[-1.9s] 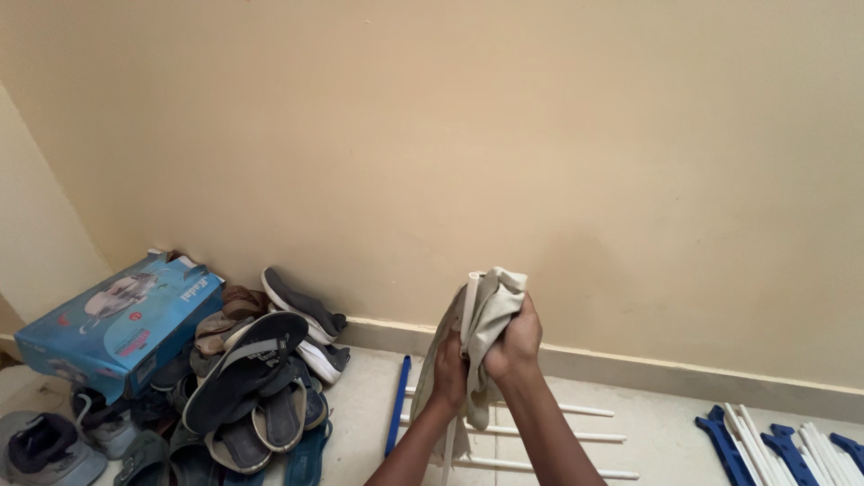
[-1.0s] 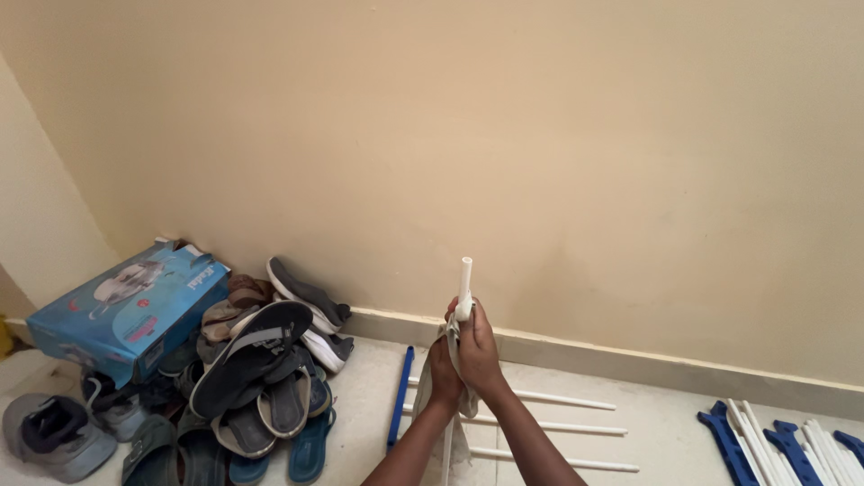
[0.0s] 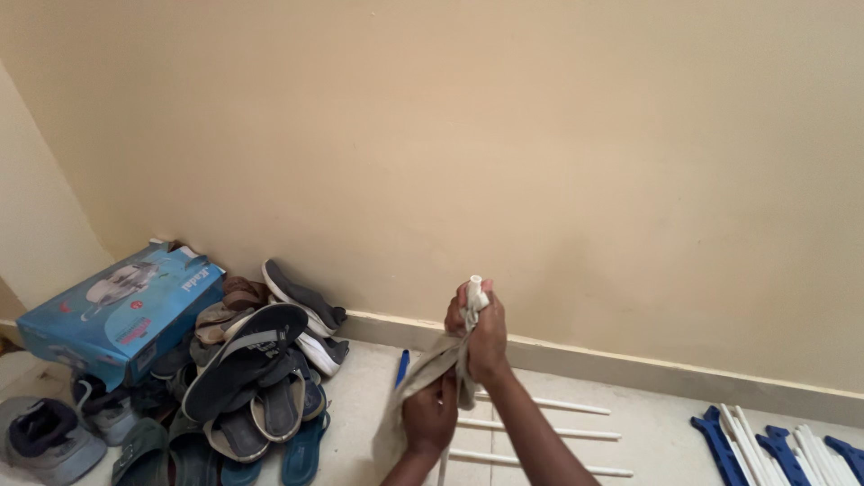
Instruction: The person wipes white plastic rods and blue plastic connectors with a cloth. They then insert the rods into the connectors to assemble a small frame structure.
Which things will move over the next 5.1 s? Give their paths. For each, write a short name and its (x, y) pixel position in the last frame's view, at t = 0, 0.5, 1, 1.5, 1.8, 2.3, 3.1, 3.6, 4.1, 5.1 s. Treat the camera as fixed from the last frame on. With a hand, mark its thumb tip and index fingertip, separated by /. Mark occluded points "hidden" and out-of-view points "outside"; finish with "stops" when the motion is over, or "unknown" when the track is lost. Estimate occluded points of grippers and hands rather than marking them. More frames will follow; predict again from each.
white plastic rod: (456, 385) (456, 382) (469, 369) (475, 366) (472, 359) (464, 365) (462, 388) (463, 377) (460, 375) (467, 371)
grey-beige cloth: (432, 371) (440, 409) (456, 416) (463, 408) (471, 407) (446, 365) (431, 397) (447, 397) (472, 422) (473, 418)
left hand: (449, 375)/(447, 371) (469, 311)/(458, 290) (485, 341)/(476, 331) (482, 337)/(480, 324) (487, 345)/(480, 346) (451, 310)/(418, 278) (430, 339)/(413, 335) (450, 319)/(448, 289) (465, 313)/(474, 320) (480, 293)/(484, 290)
right hand: (491, 281)/(463, 306) (474, 329)/(446, 325) (479, 313)/(467, 314) (498, 283)/(466, 280) (491, 286)/(482, 278) (475, 289)/(472, 277) (479, 287)/(472, 279) (476, 285)/(469, 278) (467, 288)/(460, 283) (479, 283)/(472, 276)

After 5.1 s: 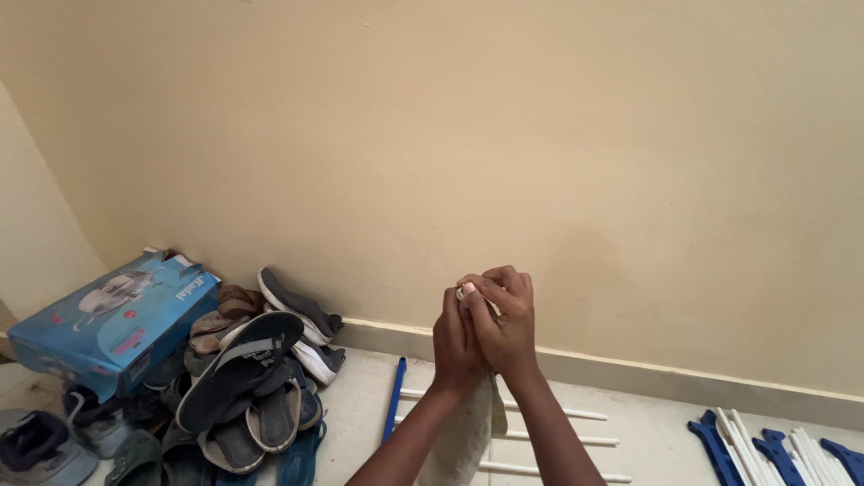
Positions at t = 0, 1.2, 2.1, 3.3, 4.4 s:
white plastic rod: (459, 378) (477, 373) (462, 372) (538, 360) (517, 367)
grey-beige cloth: (466, 425) (482, 434) (471, 440) (535, 435) (521, 429)
left hand: (471, 298)/(476, 295) (462, 373)/(475, 388) (449, 366)/(464, 392) (529, 325)/(546, 352) (505, 348)/(516, 361)
right hand: (470, 288)/(463, 281) (494, 284)/(488, 280) (485, 268)/(472, 275) (562, 270)/(549, 285) (537, 274)/(525, 291)

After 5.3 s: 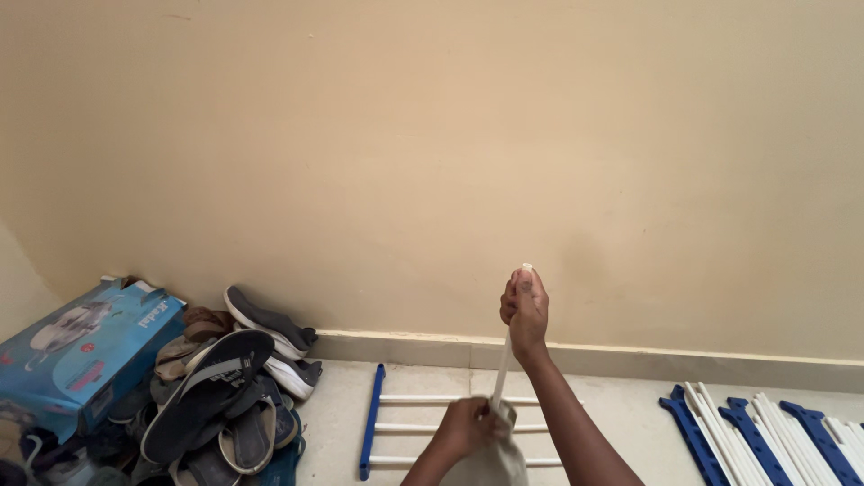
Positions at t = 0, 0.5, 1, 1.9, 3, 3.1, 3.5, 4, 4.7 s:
white plastic rod: (502, 374) (487, 376) (479, 370) (585, 314) (526, 339) (534, 326) (455, 347) (356, 328) (398, 341)
grey-beige cloth: (493, 452) (493, 463) (479, 425) (358, 409) (409, 403) (397, 404) (407, 385) (450, 396) (309, 370)
left hand: (493, 421)/(492, 421) (482, 449)/(485, 443) (485, 350)/(489, 350) (426, 362)/(428, 353) (330, 322)/(339, 308) (312, 324)/(324, 312) (346, 302)/(356, 312) (368, 311)/(385, 337) (267, 281)/(306, 308)
right hand: (527, 271)/(515, 288) (503, 274)/(491, 291) (493, 274)/(483, 294) (764, 281)/(731, 262) (697, 369)/(695, 364) (705, 374)/(708, 372) (614, 381)/(613, 379) (546, 368)/(534, 368) (555, 397)/(547, 392)

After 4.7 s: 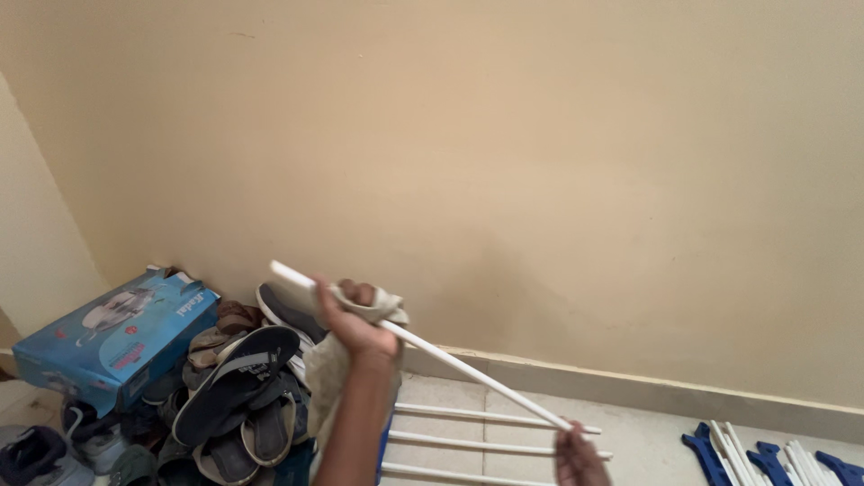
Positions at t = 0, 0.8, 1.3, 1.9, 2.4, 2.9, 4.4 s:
white plastic rod: (425, 347) (526, 271) (610, 340) (600, 358) (502, 385) (597, 364) (427, 313)
grey-beige cloth: (344, 364) (500, 433) (414, 455) (411, 444) (458, 469) (385, 455) (510, 403)
left hand: (314, 278)/(346, 307) (477, 323)/(491, 370) (492, 391)/(473, 390) (433, 379)/(432, 378) (485, 397)/(480, 399) (436, 385)/(432, 386) (424, 284)/(438, 287)
right hand: (577, 420)/(568, 414) (575, 295)/(537, 281) (730, 319)/(677, 320) (717, 355)/(663, 351) (608, 354)/(565, 362) (715, 358)/(660, 355) (538, 365)/(522, 371)

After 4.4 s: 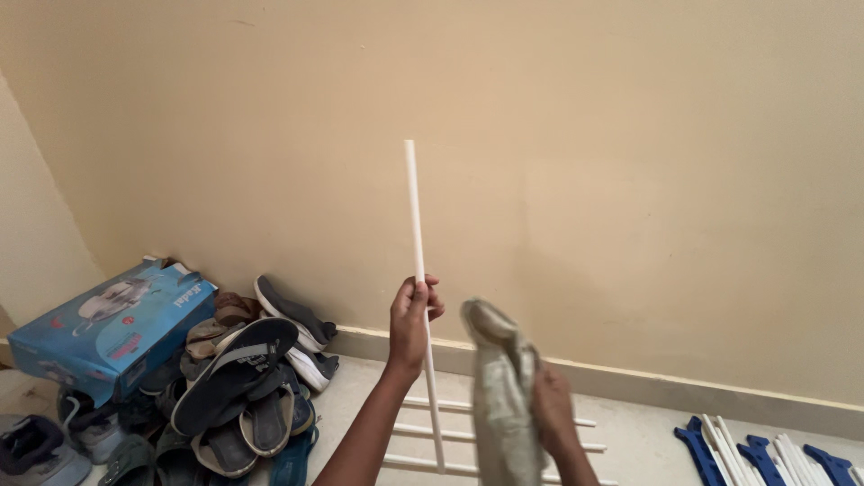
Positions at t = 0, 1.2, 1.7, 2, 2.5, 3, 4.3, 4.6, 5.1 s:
white plastic rod: (424, 308) (403, 285) (442, 316) (426, 307) (382, 282) (439, 327) (511, 315) (483, 355) (480, 366)
grey-beige cloth: (505, 398) (455, 444) (450, 436) (474, 406) (537, 366) (459, 303) (513, 312) (487, 342) (477, 372)
left hand: (421, 278)/(436, 282) (367, 246)/(401, 266) (428, 296)/(449, 320) (405, 280)/(429, 306) (368, 262)/(387, 295) (437, 315)/(453, 339) (436, 357)/(441, 373) (429, 273)/(436, 263) (482, 284)/(485, 276)
right hand: (534, 361)/(518, 366) (490, 420)/(465, 423) (466, 372)/(456, 392) (512, 340)/(490, 349) (636, 280)/(597, 269) (508, 234)/(476, 233) (602, 231)/(573, 224) (501, 277)/(480, 281) (487, 292)/(475, 279)

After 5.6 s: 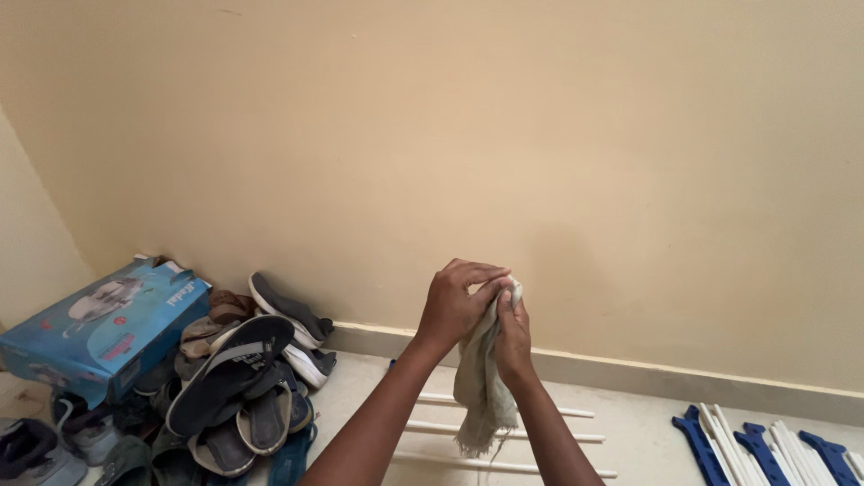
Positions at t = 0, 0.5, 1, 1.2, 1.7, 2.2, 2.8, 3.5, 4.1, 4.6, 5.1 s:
white plastic rod: (489, 364) (492, 358) (492, 365) (488, 358) (491, 359) (490, 363) (487, 365) (489, 363) (485, 358) (488, 359) (516, 350)
grey-beige cloth: (483, 371) (472, 420) (474, 426) (483, 362) (476, 397) (473, 440) (476, 371) (498, 443) (566, 432) (498, 457) (498, 457)
left hand: (503, 283)/(507, 271) (502, 275)/(506, 271) (509, 277)/(505, 272) (502, 275)/(505, 271) (502, 277)/(505, 272) (506, 279)/(509, 273) (502, 285)/(507, 276) (501, 279)/(503, 274) (498, 269)/(500, 265) (504, 271)/(506, 266) (393, 328)/(383, 320)
right hand: (508, 295)/(491, 283) (496, 367)/(482, 367) (497, 371)/(490, 368) (506, 293)/(492, 284) (500, 337)/(485, 335) (492, 400)/(476, 405) (511, 288)/(488, 284) (536, 399)/(527, 401) (583, 372)/(562, 391) (480, 404)/(493, 364) (510, 350)/(510, 351)

